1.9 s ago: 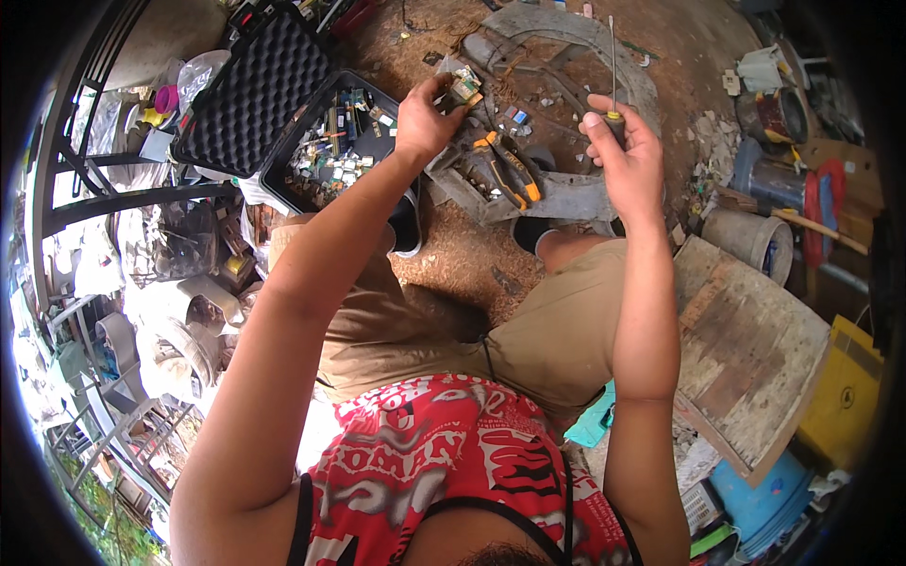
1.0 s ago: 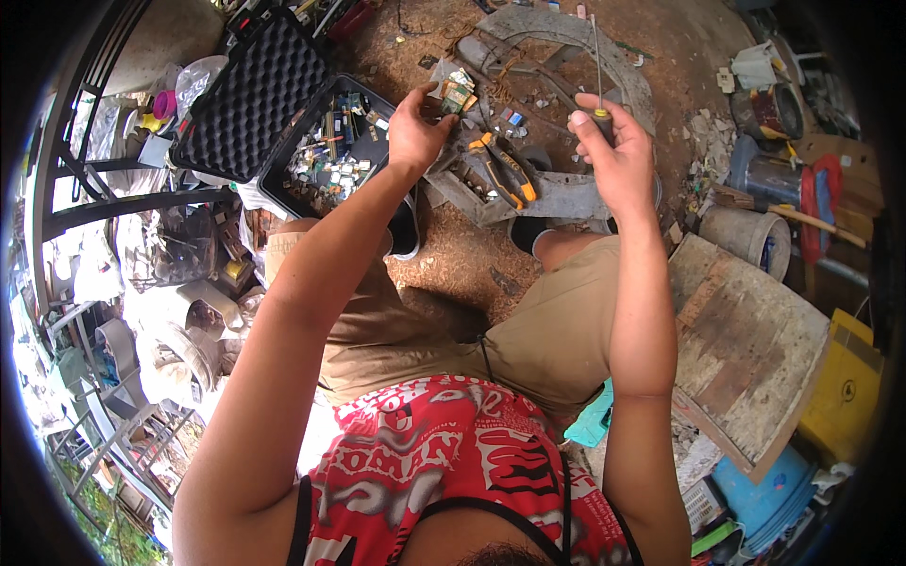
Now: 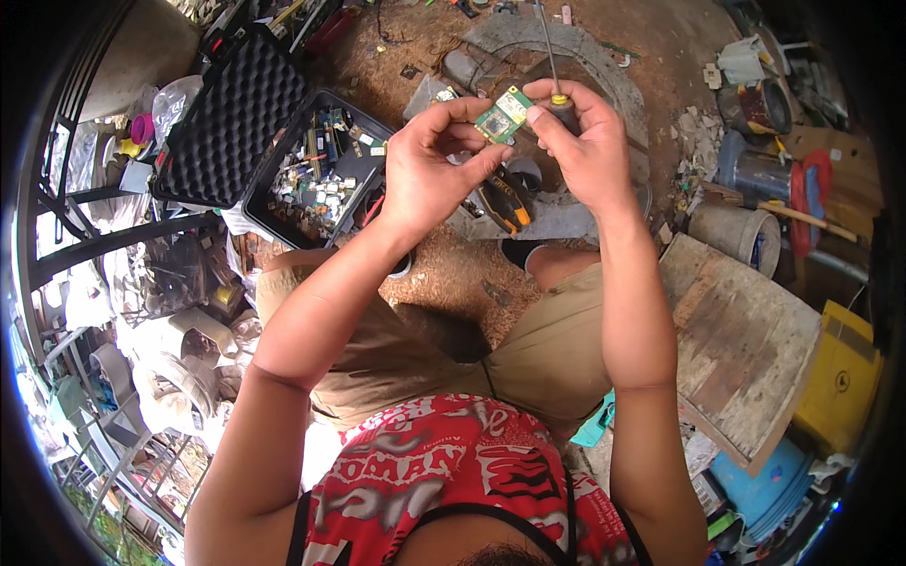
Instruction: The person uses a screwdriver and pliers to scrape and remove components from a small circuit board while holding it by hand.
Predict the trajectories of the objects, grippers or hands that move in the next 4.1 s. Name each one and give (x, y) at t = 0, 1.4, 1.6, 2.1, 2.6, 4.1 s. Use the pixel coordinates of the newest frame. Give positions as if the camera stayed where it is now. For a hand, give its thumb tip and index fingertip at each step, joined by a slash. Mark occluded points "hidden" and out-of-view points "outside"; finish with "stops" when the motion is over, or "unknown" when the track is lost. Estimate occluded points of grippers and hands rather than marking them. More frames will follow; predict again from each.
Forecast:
left hand: (502, 151)/(484, 108) (473, 110)/(493, 104) (488, 126)/(485, 88) (483, 125)/(481, 76) (486, 124)/(481, 85) (492, 134)/(474, 74)
right hand: (533, 112)/(528, 95) (533, 100)/(531, 83) (528, 102)/(522, 87) (512, 119)/(516, 86) (518, 114)/(522, 91) (518, 125)/(519, 104)

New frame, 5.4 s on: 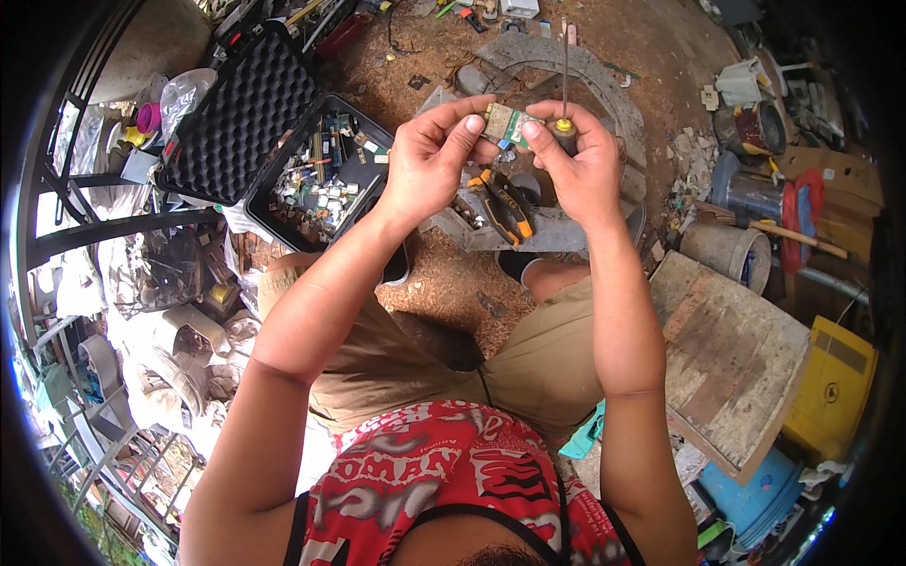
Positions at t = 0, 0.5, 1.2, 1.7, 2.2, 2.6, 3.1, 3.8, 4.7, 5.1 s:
yellow and black screwdriver: (565, 119) (571, 119) (567, 121) (546, 124) (491, 149) (477, 164) (475, 154) (481, 150) (457, 153) (443, 130)
green circuit board with white label: (510, 126) (508, 120) (501, 119) (485, 123) (433, 103) (419, 111) (426, 111) (432, 105) (430, 117) (424, 108)
left hand: (478, 120)/(487, 101) (482, 122)/(490, 98) (477, 114)/(488, 99) (436, 98)/(504, 98) (392, 77)/(435, 80) (389, 78)/(417, 90) (401, 84)/(427, 88) (400, 81)/(432, 84) (401, 85)/(425, 91) (391, 73)/(420, 80)
right hand: (527, 123)/(529, 113) (536, 120)/(524, 114) (530, 122)/(521, 118) (506, 131)/(498, 115) (490, 155)/(476, 122) (483, 183)/(457, 129) (478, 161)/(456, 115) (484, 155)/(460, 117) (472, 170)/(447, 116) (467, 163)/(444, 107)

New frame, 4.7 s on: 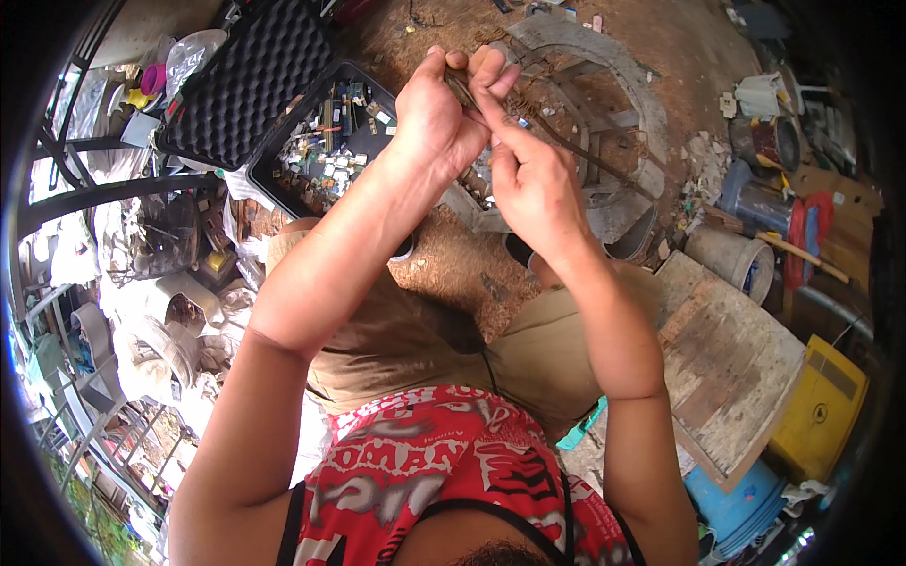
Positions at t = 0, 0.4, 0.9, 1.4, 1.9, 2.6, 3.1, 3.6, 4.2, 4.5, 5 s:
yellow and black screwdriver: (488, 127) (476, 102) (463, 82) (491, 88) (509, 88) (508, 104) (519, 101) (543, 127) (548, 100) (617, 145) (644, 168)
green circuit board with white label: (460, 88) (456, 77) (442, 67) (470, 57) (490, 75) (486, 80) (497, 88) (498, 93) (508, 90) (542, 97) (560, 117)
left hand: (432, 51)/(458, 60) (423, 37)/(454, 48) (404, 34)/(430, 40) (485, 83)/(491, 39) (495, 102)/(503, 53) (495, 114)/(504, 53) (504, 125)/(518, 58) (487, 114)/(541, 47) (510, 120)/(547, 56) (535, 123)/(557, 69) (552, 116)/(596, 81)
right hand: (502, 146)/(483, 87) (498, 139)/(480, 78) (485, 125)/(476, 71) (513, 136)/(499, 92) (557, 130)/(525, 97) (544, 155)/(522, 101) (539, 149)/(527, 94) (548, 142)/(543, 76) (561, 143)/(541, 87) (617, 145)/(608, 98) (623, 143)/(623, 111)

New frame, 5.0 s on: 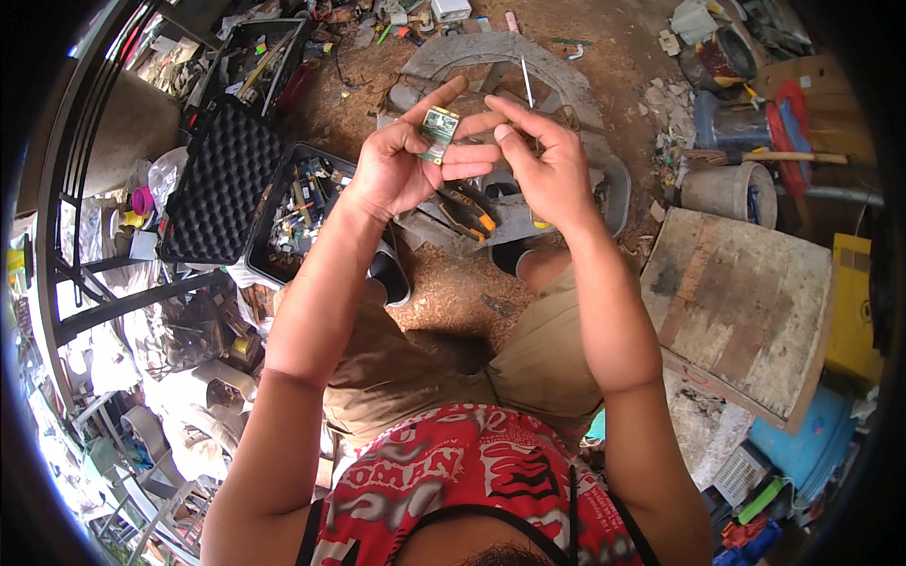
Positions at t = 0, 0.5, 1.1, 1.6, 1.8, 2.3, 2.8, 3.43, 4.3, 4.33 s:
yellow and black screwdriver: (537, 141) (523, 136) (631, 185) (657, 236) (653, 200) (518, 177) (483, 178) (525, 169) (545, 180) (544, 180)
green circuit board with white label: (437, 134) (436, 136) (590, 118) hidden hidden hidden hidden hidden hidden hidden
small gold-edged circuit board: hidden hidden hidden hidden hidden (393, 140) (386, 166) hidden hidden hidden
left hand: (420, 139)/(465, 85) (432, 142)/(457, 88) (431, 123)/(445, 80) (370, 134)/(362, 124) (396, 148)/(371, 138) (409, 148)/(383, 141) (399, 170)/(389, 169) (342, 162)/(342, 158) (398, 235)/(389, 215) (398, 236)/(390, 216)
right hand: (504, 129)/(493, 100) (480, 130)/(473, 106) (608, 128)/(608, 119) (651, 201)/(655, 193) (633, 146)/(634, 129) (477, 173)/(471, 146) (444, 191)/(443, 161) (482, 169)/(484, 137) (527, 189)/(531, 165) (527, 188)/(531, 165)

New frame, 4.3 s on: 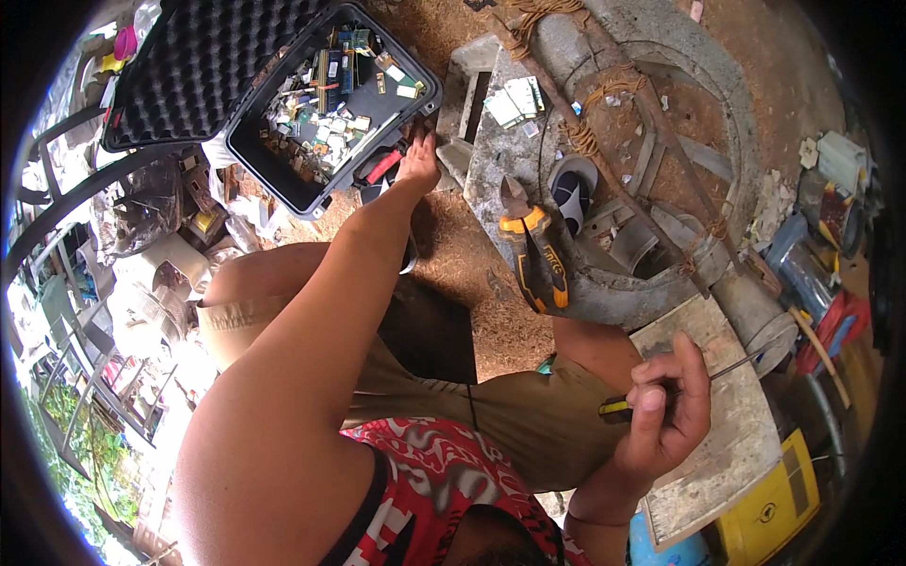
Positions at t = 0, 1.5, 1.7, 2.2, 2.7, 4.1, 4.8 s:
yellow and black screwdriver: (671, 389) (699, 375) (670, 304) (611, 264) (658, 332) (640, 312) (594, 368)
small gold-edged circuit board: hidden hidden hidden (483, 171) (530, 174) (525, 224) (542, 220)
orange and black pliers: (532, 249) (532, 249) (532, 249) (561, 305) (492, 492) stops
left hand: (428, 158)/(430, 129) (459, 130)/(469, 109) (450, 141)/(450, 149) (486, 186)/(493, 131) (523, 202)/(534, 142) (536, 257)/(522, 204) (542, 252)/(550, 161)
right hand: (649, 388)/(672, 332) (693, 360)/(716, 321) (648, 282)/(664, 246) (557, 288)/(596, 250) (649, 338)/(679, 281) (589, 284)/(592, 266) (567, 341)/(595, 293)

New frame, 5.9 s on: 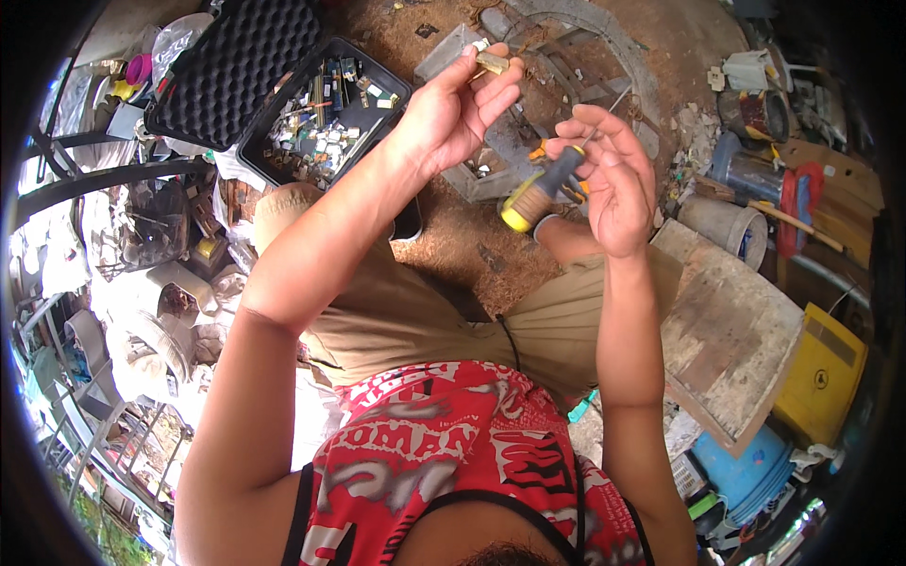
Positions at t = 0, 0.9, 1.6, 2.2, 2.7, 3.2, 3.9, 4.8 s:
yellow and black screwdriver: (575, 153) (542, 118) (505, 94) (491, 82) (499, 75) (519, 101) (520, 66) (525, 78)
small gold-edged circuit board: (491, 62) (495, 60) (484, 57) (475, 51) (482, 54) (489, 47) stops
left hand: (463, 46)/(497, 54) (469, 44)/(502, 41) (467, 44)/(485, 37) (453, 43)/(474, 40) (461, 45)/(481, 45) (500, 59)/(499, 30) (504, 58)/(504, 42) (488, 53)/(502, 30)
right hand: (589, 147)/(577, 108) (545, 130)/(525, 87) (519, 132)/(508, 86) (509, 125)/(497, 80) (517, 125)/(506, 80) (536, 118)/(520, 68) (568, 105)/(534, 75) (557, 118)/(534, 77)

